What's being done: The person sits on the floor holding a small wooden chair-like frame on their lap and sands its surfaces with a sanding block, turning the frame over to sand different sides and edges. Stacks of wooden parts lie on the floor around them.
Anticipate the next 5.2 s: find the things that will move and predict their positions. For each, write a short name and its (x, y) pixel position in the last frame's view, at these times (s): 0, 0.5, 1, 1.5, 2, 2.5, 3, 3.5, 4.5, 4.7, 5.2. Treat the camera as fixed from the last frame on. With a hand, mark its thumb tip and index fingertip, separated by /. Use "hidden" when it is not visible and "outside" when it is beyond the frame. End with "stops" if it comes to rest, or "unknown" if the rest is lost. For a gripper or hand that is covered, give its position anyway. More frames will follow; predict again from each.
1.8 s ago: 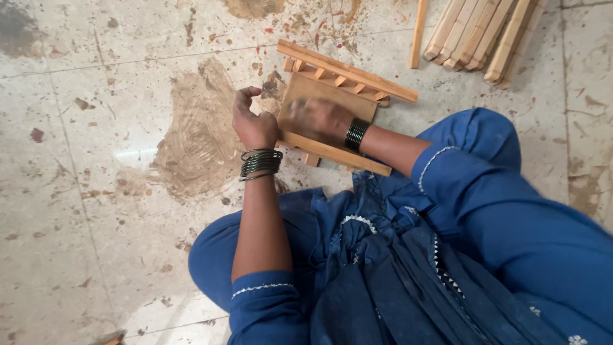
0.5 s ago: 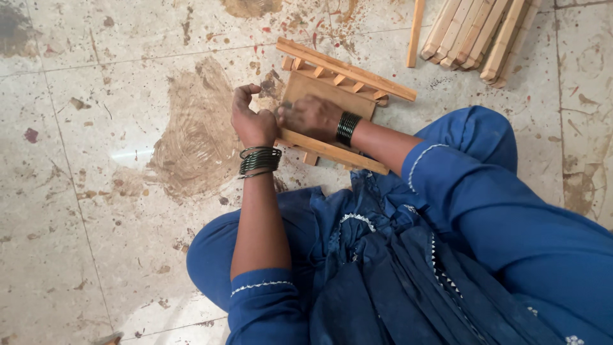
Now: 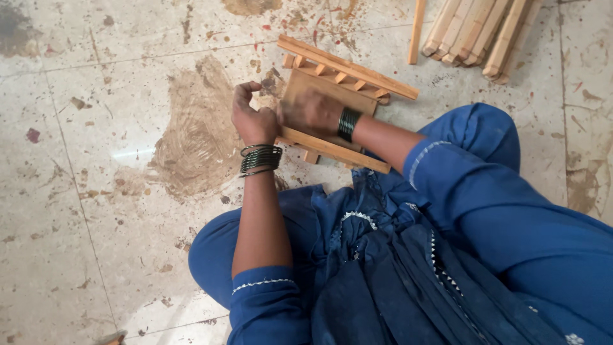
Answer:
small sandpaper pad: (286, 111) (322, 115) (305, 115) (355, 132) (319, 88) (285, 79) (344, 118) (341, 131) (355, 66) (408, 87) (390, 107)
right hand: (297, 117)/(281, 112) (332, 122)/(316, 119) (313, 125)/(296, 123) (367, 133)/(351, 131) (320, 95)/(312, 86) (296, 89)/(287, 81) (356, 120)/(338, 118) (351, 138)/(350, 139) (358, 74)/(347, 59) (409, 104)/(402, 87) (301, 53)/(289, 34)

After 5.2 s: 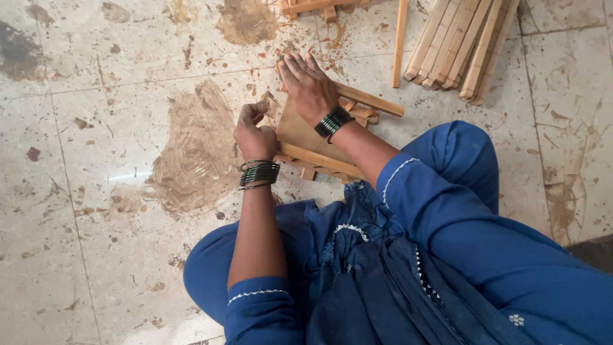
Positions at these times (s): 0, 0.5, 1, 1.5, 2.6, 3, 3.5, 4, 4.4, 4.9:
small wooden frame with slatted sides: (322, 126) (321, 131) (321, 131) (309, 144) (324, 154) stops
small sandpaper pad: (378, 126) (363, 144) (346, 127) (325, 124) (348, 106) (360, 102) (324, 113) (303, 120) (357, 105) (334, 111)
left hand: (259, 128)/(262, 109) (261, 134)/(261, 97) (265, 141)/(267, 109) (267, 123)/(254, 116) (265, 133)/(266, 149) (267, 136)/(265, 143) (252, 147)/(249, 150) (252, 145)/(250, 151) (267, 139)/(261, 141) (266, 139)/(262, 140)
right hand: (294, 78)/(283, 62) (373, 138)/(378, 92) (350, 122)/(355, 78) (327, 112)/(308, 86) (342, 110)/(345, 101) (362, 100)/(363, 94) (325, 120)/(325, 114) (308, 127)/(302, 123) (351, 113)/(348, 98) (336, 107)/(338, 105)

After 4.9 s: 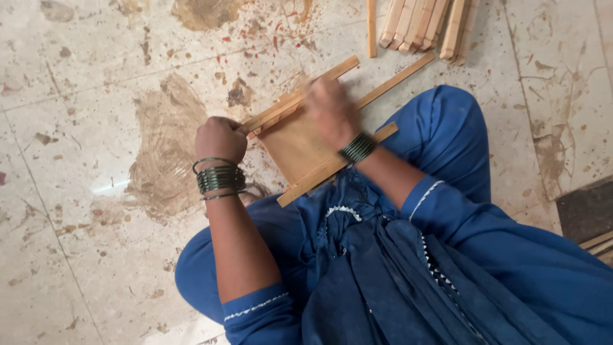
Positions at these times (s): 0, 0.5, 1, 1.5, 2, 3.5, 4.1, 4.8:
small sandpaper pad: (311, 90) (293, 100) (342, 66) (352, 62) (353, 59) (321, 77) (308, 91) (292, 95)
right hand: (313, 86)/(315, 83) (307, 100)/(295, 86) (346, 77)/(337, 60) (357, 71)/(352, 55) (354, 69)/(350, 52) (315, 89)/(312, 71) (317, 101)/(304, 84) (294, 106)/(285, 95)

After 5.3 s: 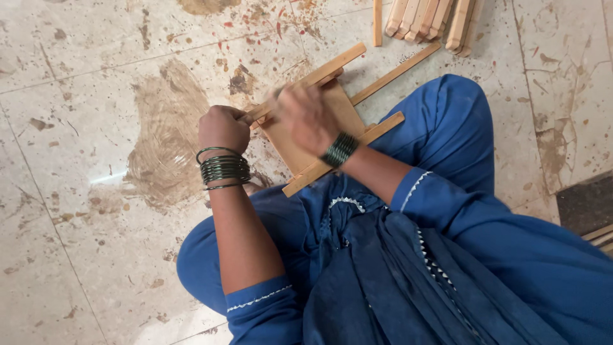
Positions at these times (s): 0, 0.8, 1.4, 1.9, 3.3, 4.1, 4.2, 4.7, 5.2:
small wooden frame with slatted sides: (312, 124) (313, 123) (312, 124) (311, 123) (309, 126) (295, 126) (294, 128) (294, 127) (285, 131)
small sandpaper pad: (276, 98) (271, 98) (279, 94) (246, 121) (269, 108) (329, 58) (298, 76) (324, 65) (357, 85)
left hand: (249, 118)/(247, 117) (217, 86)/(249, 119) (234, 110)/(244, 113) (226, 90)/(235, 114) (245, 118)/(244, 123) (233, 119)/(231, 125) (233, 118)/(231, 124) (232, 121)/(224, 122) (350, 82)/(330, 39)
right hand: (287, 112)/(269, 93) (278, 108)/(260, 98) (281, 109)/(270, 89) (258, 129)/(253, 125) (287, 114)/(275, 97) (327, 60)/(321, 47) (296, 85)/(291, 76) (335, 72)/(323, 55) (363, 93)/(355, 69)

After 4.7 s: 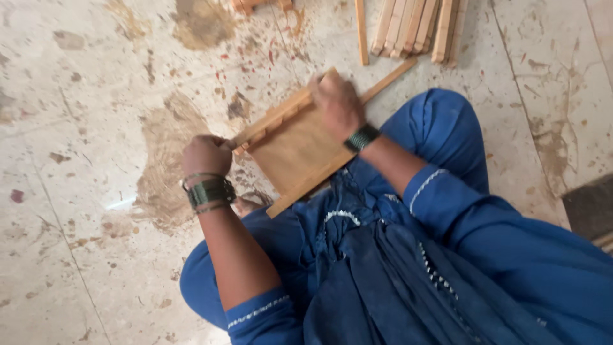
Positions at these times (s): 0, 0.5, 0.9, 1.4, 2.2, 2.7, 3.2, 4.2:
small wooden frame with slatted sides: (292, 146) (283, 150) (291, 148) (289, 142) (300, 146) (303, 155) (303, 154) (307, 146)
small sandpaper pad: (316, 86) (348, 102) (334, 103) (314, 73) (262, 134) (290, 135) (287, 131) (240, 164)
left hand: (232, 143)/(225, 145) (342, 100)/(321, 62) (286, 144)/(248, 109) (168, 150)/(169, 147) (232, 148)/(214, 131) (234, 179)/(231, 149) (238, 181)/(235, 153) (191, 147)/(237, 139)
right hand: (327, 92)/(315, 77) (355, 110)/(345, 88) (341, 114)/(330, 95) (320, 86)/(313, 75) (270, 144)/(258, 135) (304, 139)/(285, 128) (298, 150)/(283, 137) (262, 190)/(243, 177)

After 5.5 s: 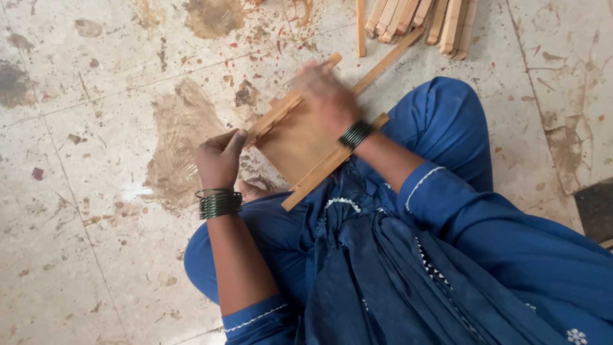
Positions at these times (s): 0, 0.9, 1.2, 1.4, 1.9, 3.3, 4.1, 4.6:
small wooden frame with slatted sides: (302, 138) (292, 135) (294, 133) (295, 133) (296, 128) (294, 111) stops
small sandpaper pad: (301, 79) (305, 76) (274, 119) (293, 96) (311, 138) (329, 127) (329, 84) (331, 58)
left hand: (241, 130)/(238, 132) (243, 129)/(238, 130) (243, 132)/(239, 132) (244, 124)/(243, 130) (267, 134)/(252, 127) (264, 131)/(236, 116) (258, 130)/(252, 126) (257, 129)/(248, 128)
right hand: (316, 98)/(298, 78) (302, 91)/(313, 57) (279, 123)/(272, 104) (289, 105)/(282, 100) (333, 139)/(311, 126) (345, 130)/(329, 123) (349, 92)/(332, 82) (346, 79)/(335, 61)

